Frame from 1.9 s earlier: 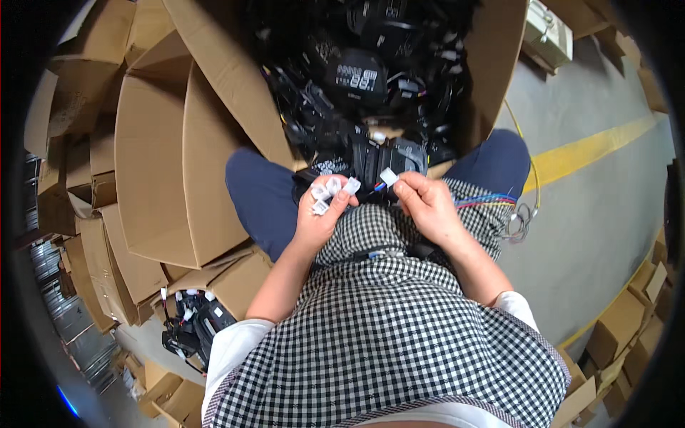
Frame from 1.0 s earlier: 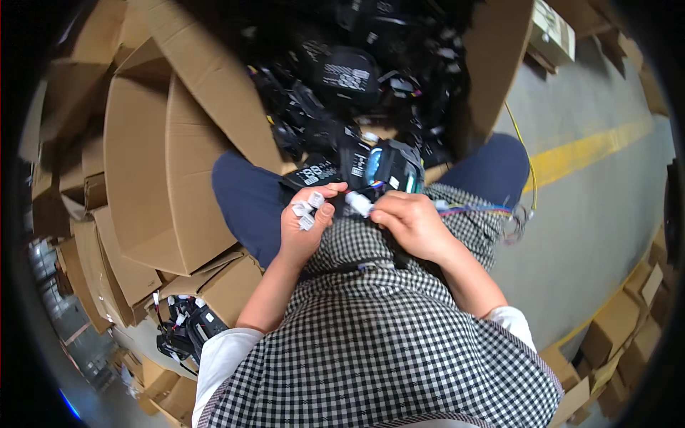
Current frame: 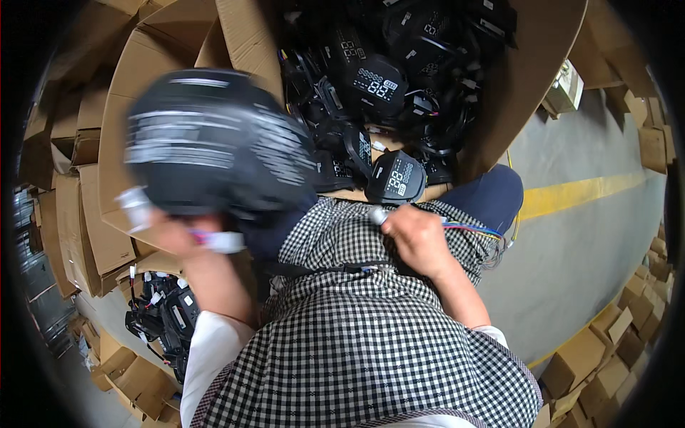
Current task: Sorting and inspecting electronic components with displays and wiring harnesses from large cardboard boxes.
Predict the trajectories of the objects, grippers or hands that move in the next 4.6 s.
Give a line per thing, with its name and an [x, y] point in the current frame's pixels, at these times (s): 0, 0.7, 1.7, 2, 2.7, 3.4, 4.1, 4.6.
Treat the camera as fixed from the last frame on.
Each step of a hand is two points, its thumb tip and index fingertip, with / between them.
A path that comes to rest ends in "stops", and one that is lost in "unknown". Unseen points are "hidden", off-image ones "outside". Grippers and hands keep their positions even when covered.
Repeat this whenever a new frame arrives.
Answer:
white test plug with multicoloured wires: [378, 216] [418, 193] [466, 216] [429, 208] [416, 190] [428, 207] [394, 228] [409, 212]
bunch of black display units with white connectors: [396, 178] [396, 178] [408, 170] [413, 179] [398, 178] [385, 181] [389, 188] [393, 187]
left hand: [159, 205]/[156, 171] [171, 151]/[163, 140] [405, 197]/[406, 188] [409, 208]/[414, 198] [396, 226]/[396, 220] [393, 209]/[404, 193] [391, 225]/[393, 228] [390, 229]/[387, 232]
right hand: [389, 225]/[389, 225] [425, 206]/[427, 204] [468, 224]/[459, 229] [430, 217]/[436, 222] [420, 192]/[425, 192] [430, 214]/[421, 214] [412, 235]/[415, 234] [423, 222]/[424, 222]

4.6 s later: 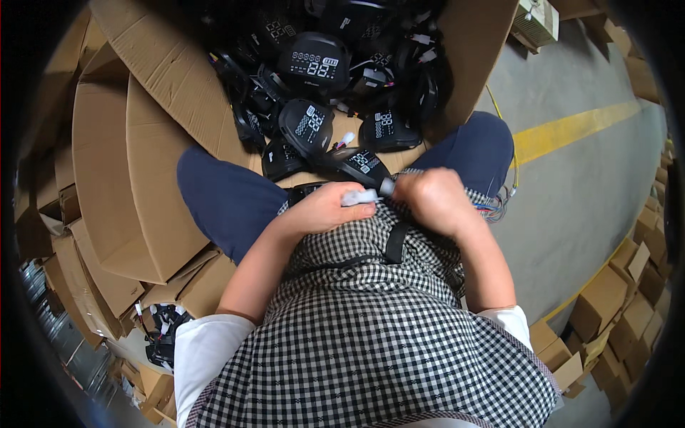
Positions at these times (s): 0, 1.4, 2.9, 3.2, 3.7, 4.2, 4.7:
white test plug with multicoloured wires: [387, 187] [375, 195] [371, 194] [394, 181] [381, 182] [375, 204] [355, 218]
bunch of black display units with white connectors: [351, 169] [362, 154] [366, 139] [369, 156] [373, 156] [367, 158] [352, 166]
left hand: [370, 210]/[368, 213] [361, 204]/[365, 187] [357, 185]/[365, 164] [356, 179]/[344, 166] [362, 191]/[358, 170] [357, 197]/[359, 184] [338, 222]/[347, 205]
right hand: [406, 195]/[407, 195] [379, 200]/[382, 209] [393, 176]/[399, 170] [395, 193]/[398, 196] [390, 189]/[387, 205] [385, 205]/[383, 225] [366, 218]/[366, 230]

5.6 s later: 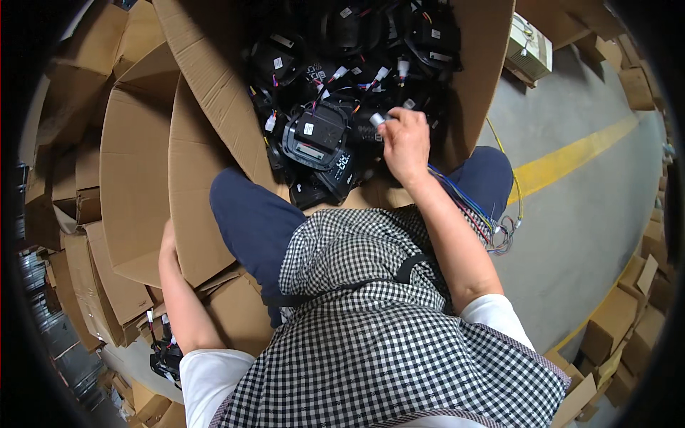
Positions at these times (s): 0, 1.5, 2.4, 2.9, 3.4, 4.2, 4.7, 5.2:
white test plug with multicoloured wires: [378, 121] [325, 225] [351, 129] [318, 191] [351, 188] [338, 197] [342, 187] [360, 187]
bunch of black display units with white connectors: hidden [327, 204] [319, 220] [313, 171] [314, 184] [314, 178] [315, 169] [327, 171]
left hand: [179, 210]/[179, 208] [314, 222]/[320, 221] [289, 201]/[290, 188] [296, 172]/[282, 139] [321, 207]/[314, 181] [333, 220]/[331, 204] [330, 202]/[326, 181] [338, 203]/[331, 189]
right hand: [383, 129]/[387, 126] [333, 226]/[341, 226] [352, 137]/[346, 138] [337, 196]/[335, 189] [356, 196]/[361, 195] [352, 195]/[353, 193] [347, 185]/[342, 173] [365, 191]/[367, 200]

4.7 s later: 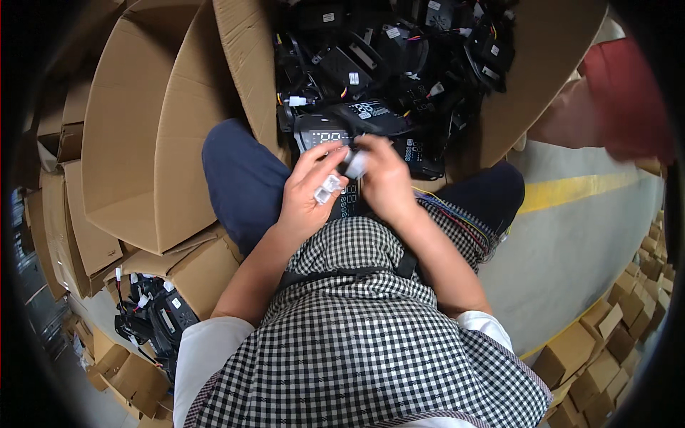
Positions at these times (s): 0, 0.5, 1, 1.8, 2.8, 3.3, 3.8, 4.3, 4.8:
white test plug with multicoloured wires: [356, 164] [381, 169] [361, 185] [366, 186] [343, 108] [367, 110] [354, 157] [339, 214] [298, 250]
bunch of black display units with white connectors: [334, 139] [349, 144] [348, 143] [343, 143] [337, 165] [319, 157] [336, 152] [316, 159] [278, 182]
left hand: [345, 179]/[348, 155] [353, 182]/[348, 165] [351, 190]/[344, 177] [353, 192]/[344, 181] [345, 232]/[332, 211] [326, 187]/[312, 159] [353, 214]/[353, 193] [320, 219]/[330, 195] [295, 249]/[296, 236]
right hand: [363, 163]/[360, 149] [386, 175]/[384, 184] [372, 183]/[369, 198] [378, 183]/[375, 200] [355, 113]/[353, 110] [366, 125]/[367, 117] [356, 196]/[353, 187] [350, 222]/[362, 229] [321, 259]/[315, 260]

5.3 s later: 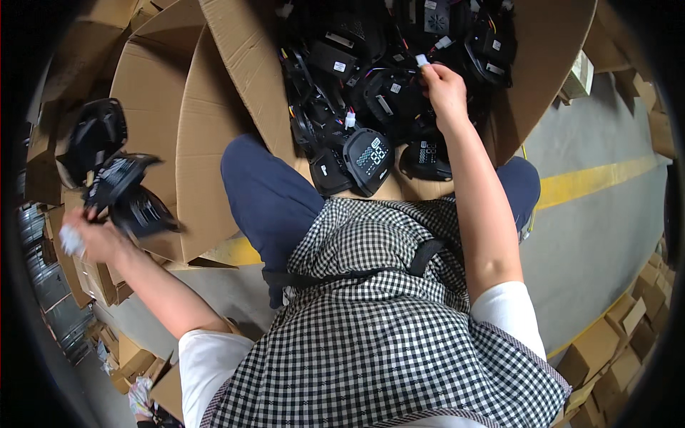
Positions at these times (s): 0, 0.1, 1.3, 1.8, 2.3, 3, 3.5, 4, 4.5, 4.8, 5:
white test plug with multicoloured wires: [422, 61] [414, 58] [374, 191] [394, 142] [415, 108] [339, 211] [356, 189] [359, 237] [346, 107] [397, 101] [386, 100]
bunch of black display units with white connectors: [116, 173] [148, 166] hidden hidden hidden hidden hidden hidden hidden hidden hidden
bunch of black display units with white connectors: hidden hidden [352, 157] [346, 160] [338, 171] [348, 164] [327, 178] [345, 187] [341, 179] stops
left hand: [68, 213]/[76, 208] [118, 171]/[120, 170] [361, 199]/[367, 187] [347, 205]/[349, 191] [343, 196]/[342, 194] [313, 194]/[325, 183] [337, 206]/[344, 201] [349, 247]/[350, 233] [353, 218]/[351, 212] [352, 219]/[350, 214] [352, 212]/[350, 206]
right hand: [423, 66]/[421, 68] [417, 64]/[415, 67] [397, 200]/[399, 200] [401, 155]/[399, 153] [419, 117]/[420, 114] [352, 218]/[351, 209] [366, 197]/[374, 198] [370, 239]/[374, 239] [350, 113]/[353, 114] [398, 100]/[398, 103] [389, 102]/[392, 99]

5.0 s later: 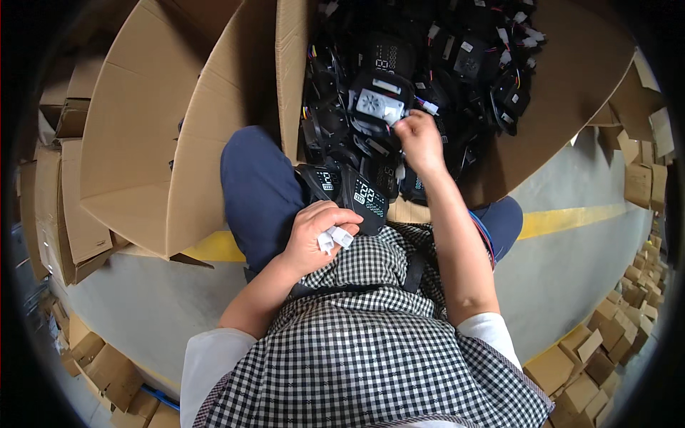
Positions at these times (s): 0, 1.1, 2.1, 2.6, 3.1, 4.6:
white test plug with multicoloured wires: [394, 122] [356, 192] [345, 215] [394, 90] hidden [368, 222]
bunch of black display units with white connectors: [347, 195] [347, 161] [348, 175] [346, 183] [350, 175] [360, 178]
left hand: [355, 227]/[356, 221] [341, 200]/[352, 176] [340, 218]/[340, 207] [337, 226]/[340, 217] [369, 230]/[360, 221] [354, 227]/[364, 214]
right hand: [397, 125]/[400, 123] [362, 216]/[363, 212] [368, 219]/[364, 217] [393, 94]/[386, 96] [363, 214]/[363, 181] [372, 217]/[372, 234]

